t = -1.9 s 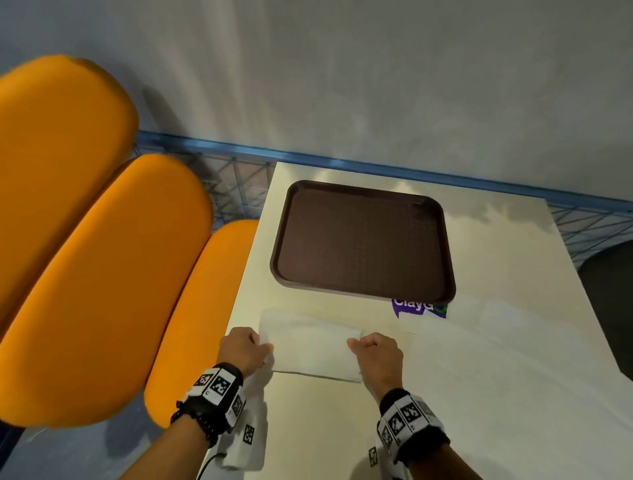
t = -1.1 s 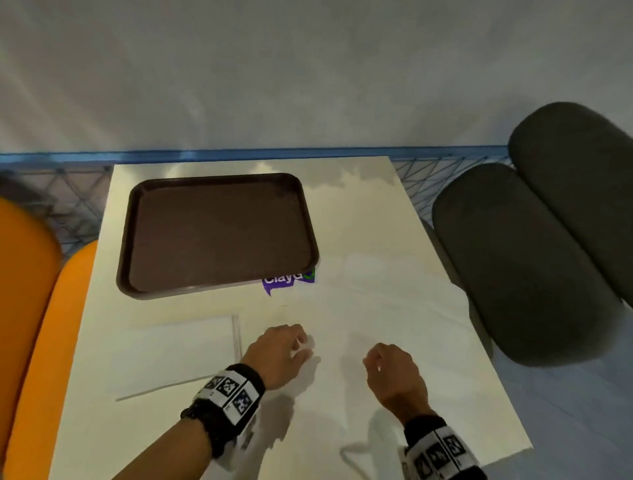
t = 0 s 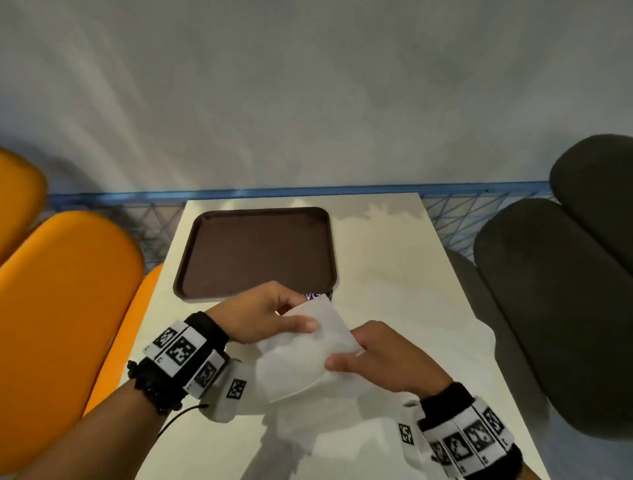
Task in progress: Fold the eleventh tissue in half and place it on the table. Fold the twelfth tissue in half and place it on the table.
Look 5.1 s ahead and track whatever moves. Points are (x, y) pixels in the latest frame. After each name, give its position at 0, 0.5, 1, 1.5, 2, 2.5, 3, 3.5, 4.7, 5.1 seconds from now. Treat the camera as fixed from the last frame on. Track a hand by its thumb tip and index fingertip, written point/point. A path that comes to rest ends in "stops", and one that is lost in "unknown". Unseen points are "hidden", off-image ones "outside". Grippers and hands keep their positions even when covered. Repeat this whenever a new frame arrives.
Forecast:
white paper tissue: (302, 351) (278, 301) (255, 349) (251, 397) (215, 377) (186, 404) (192, 358) (206, 347) stops
left hand: (320, 325)/(316, 331) (230, 308)/(254, 286) (168, 255)/(222, 291) (246, 337)/(253, 333) (221, 326)/(226, 329) (158, 343)/(167, 326) (168, 357)/(169, 366) (178, 346)/(162, 343) (385, 363)/(363, 346) (408, 372)/(380, 361)
right hand: (325, 362)/(344, 365) (333, 297)/(326, 300) (354, 331)/(332, 346) (248, 342)/(272, 351) (332, 383)/(347, 406) (220, 378)/(253, 394) (235, 357)/(241, 368) (244, 337)/(252, 340) (405, 418)/(415, 404) (421, 409)/(422, 403)

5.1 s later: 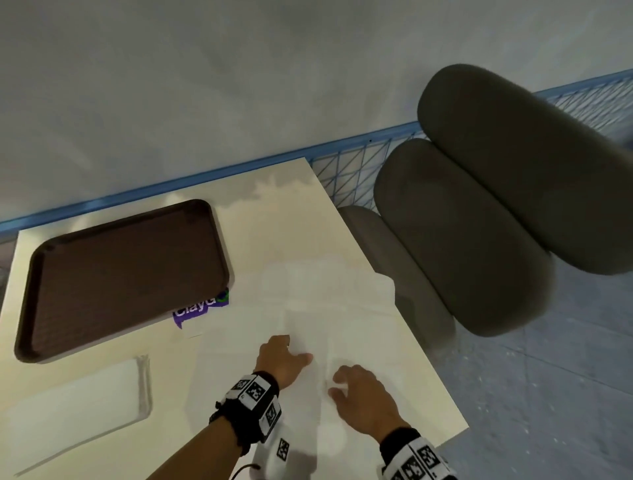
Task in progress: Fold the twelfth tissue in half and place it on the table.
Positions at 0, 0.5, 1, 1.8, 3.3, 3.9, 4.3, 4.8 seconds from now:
white paper tissue: (287, 386) (228, 420) (94, 401) outside (32, 466) (27, 424) stops
left hand: (315, 351)/(293, 346) (216, 414)/(227, 400) outside/(52, 369) outside outside (26, 425)/(6, 429) (91, 429)/(79, 391) (219, 349)/(193, 342)
right hand: (332, 384)/(335, 376) (238, 403)/(241, 390) (140, 359)/(163, 339) (247, 360)/(213, 394) (76, 449)/(92, 447) (124, 377)/(140, 369) (107, 407)/(108, 378) (290, 398)/(303, 366)

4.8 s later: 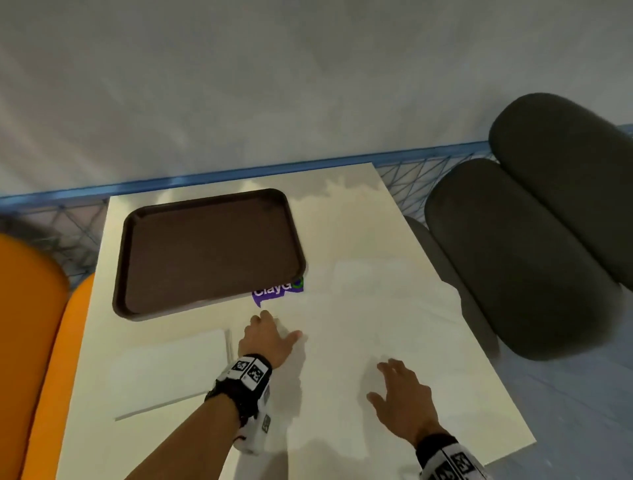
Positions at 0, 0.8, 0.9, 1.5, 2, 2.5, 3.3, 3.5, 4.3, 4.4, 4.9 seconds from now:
white paper tissue: (316, 371) (321, 347) (309, 352) (239, 342) (229, 390) (181, 440) outside (144, 460) (170, 370) (179, 373) (179, 373)
left hand: (300, 331)/(271, 321) (305, 326)/(313, 312) (294, 330)/(299, 313) (175, 346)/(190, 311) (82, 303)/(143, 337) (185, 388)/(196, 353) (106, 432)/(107, 432) (134, 463)/(143, 424) (122, 375)/(113, 389) (121, 373)/(107, 377) (180, 370)/(170, 344)
right hand: (368, 387)/(377, 359) (365, 348)/(370, 324) (346, 348)/(337, 335) (310, 342)/(299, 305) (344, 342)/(339, 376) (202, 382)/(210, 383) (185, 441)/(224, 445) (150, 433)/(183, 432) (217, 343)/(223, 353) (218, 340)/(228, 343) (221, 356)/(221, 347)

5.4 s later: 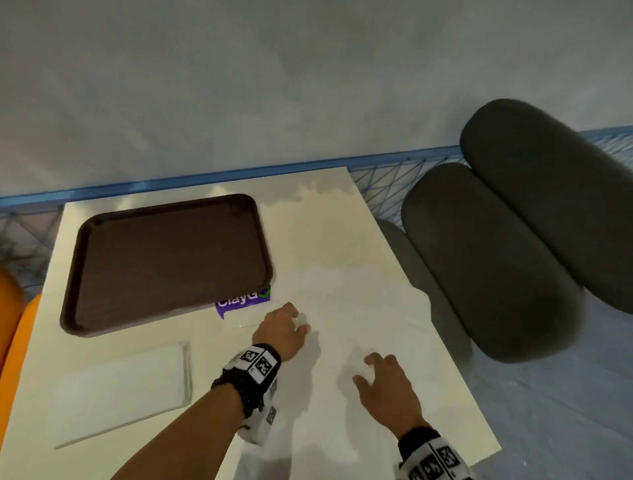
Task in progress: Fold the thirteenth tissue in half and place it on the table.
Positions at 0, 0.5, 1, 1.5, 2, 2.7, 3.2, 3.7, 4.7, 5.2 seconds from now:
white paper tissue: (326, 346) (326, 346) (316, 313) (192, 347) (142, 419) (43, 475) outside (114, 422) (102, 398) (102, 398)
left hand: (307, 323)/(296, 316) (324, 295)/(298, 286) (297, 299)/(302, 293) (32, 370)/(93, 327) (49, 378)/(49, 357) outside/(7, 416) outside (50, 423)/(61, 425) (108, 393)/(116, 356) (274, 440)/(280, 406)
right hand: (355, 371)/(364, 355) (372, 356)/(380, 339) (360, 320)/(358, 313) (270, 314)/(253, 312) (273, 334)/(245, 329) (227, 411)/(241, 397) (111, 458)/outside (154, 409)/(155, 415) (138, 400)/(151, 358) (316, 372)/(335, 360)

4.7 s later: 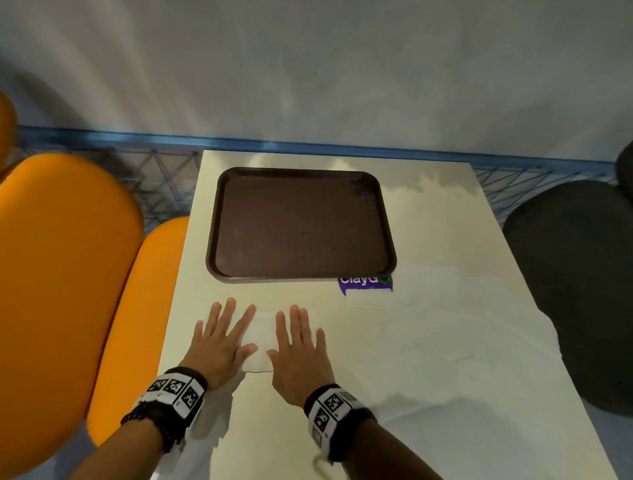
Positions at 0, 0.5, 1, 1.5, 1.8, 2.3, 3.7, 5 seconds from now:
white paper tissue: hidden (436, 400) (501, 392) (578, 407) (536, 389) (517, 420) (526, 466) (335, 467)
left hand: (254, 341)/(248, 307) (413, 431)/(405, 397) (449, 400)/(383, 329) (550, 407)/(512, 369) (496, 373)/(494, 339) (433, 383)/(474, 370) (487, 404)/(472, 406) (327, 444)/(321, 405)
right hand: (270, 353)/(281, 317) (439, 374)/(455, 366) (516, 361)/(497, 347) outside/(629, 331) (623, 387)/(600, 353) (565, 376)/(632, 423) outside (326, 426)/(372, 439)

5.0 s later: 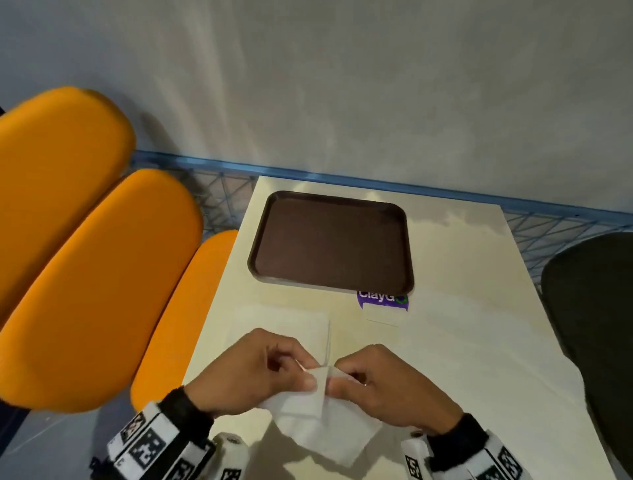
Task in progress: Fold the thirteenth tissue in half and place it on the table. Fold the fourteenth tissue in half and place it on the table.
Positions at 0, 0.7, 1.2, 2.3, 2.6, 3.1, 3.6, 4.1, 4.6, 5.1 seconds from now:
white paper tissue: (324, 416) (283, 333) (290, 335) stops
white paper tissue: hidden hidden hidden (451, 407) (454, 388) (555, 383) (527, 365) (457, 395) (402, 389) (318, 402)
left hand: (319, 386)/(319, 363) (254, 319)/(257, 318) (251, 318)/(237, 302) (422, 434)/(416, 394) (424, 412)/(416, 369) (493, 365)/(476, 361) (463, 316)/(473, 305) (444, 350)/(457, 326) (445, 337)/(430, 331) (334, 341)/(327, 340)
right hand: (322, 382)/(358, 400) (312, 329)/(314, 336) (316, 322)/(331, 321) (461, 384)/(481, 380) (471, 373)/(469, 369) (602, 364)/(584, 347) (584, 364)/(566, 350) (476, 356)/(462, 323) (437, 364)/(432, 383) (353, 392)/(371, 406)

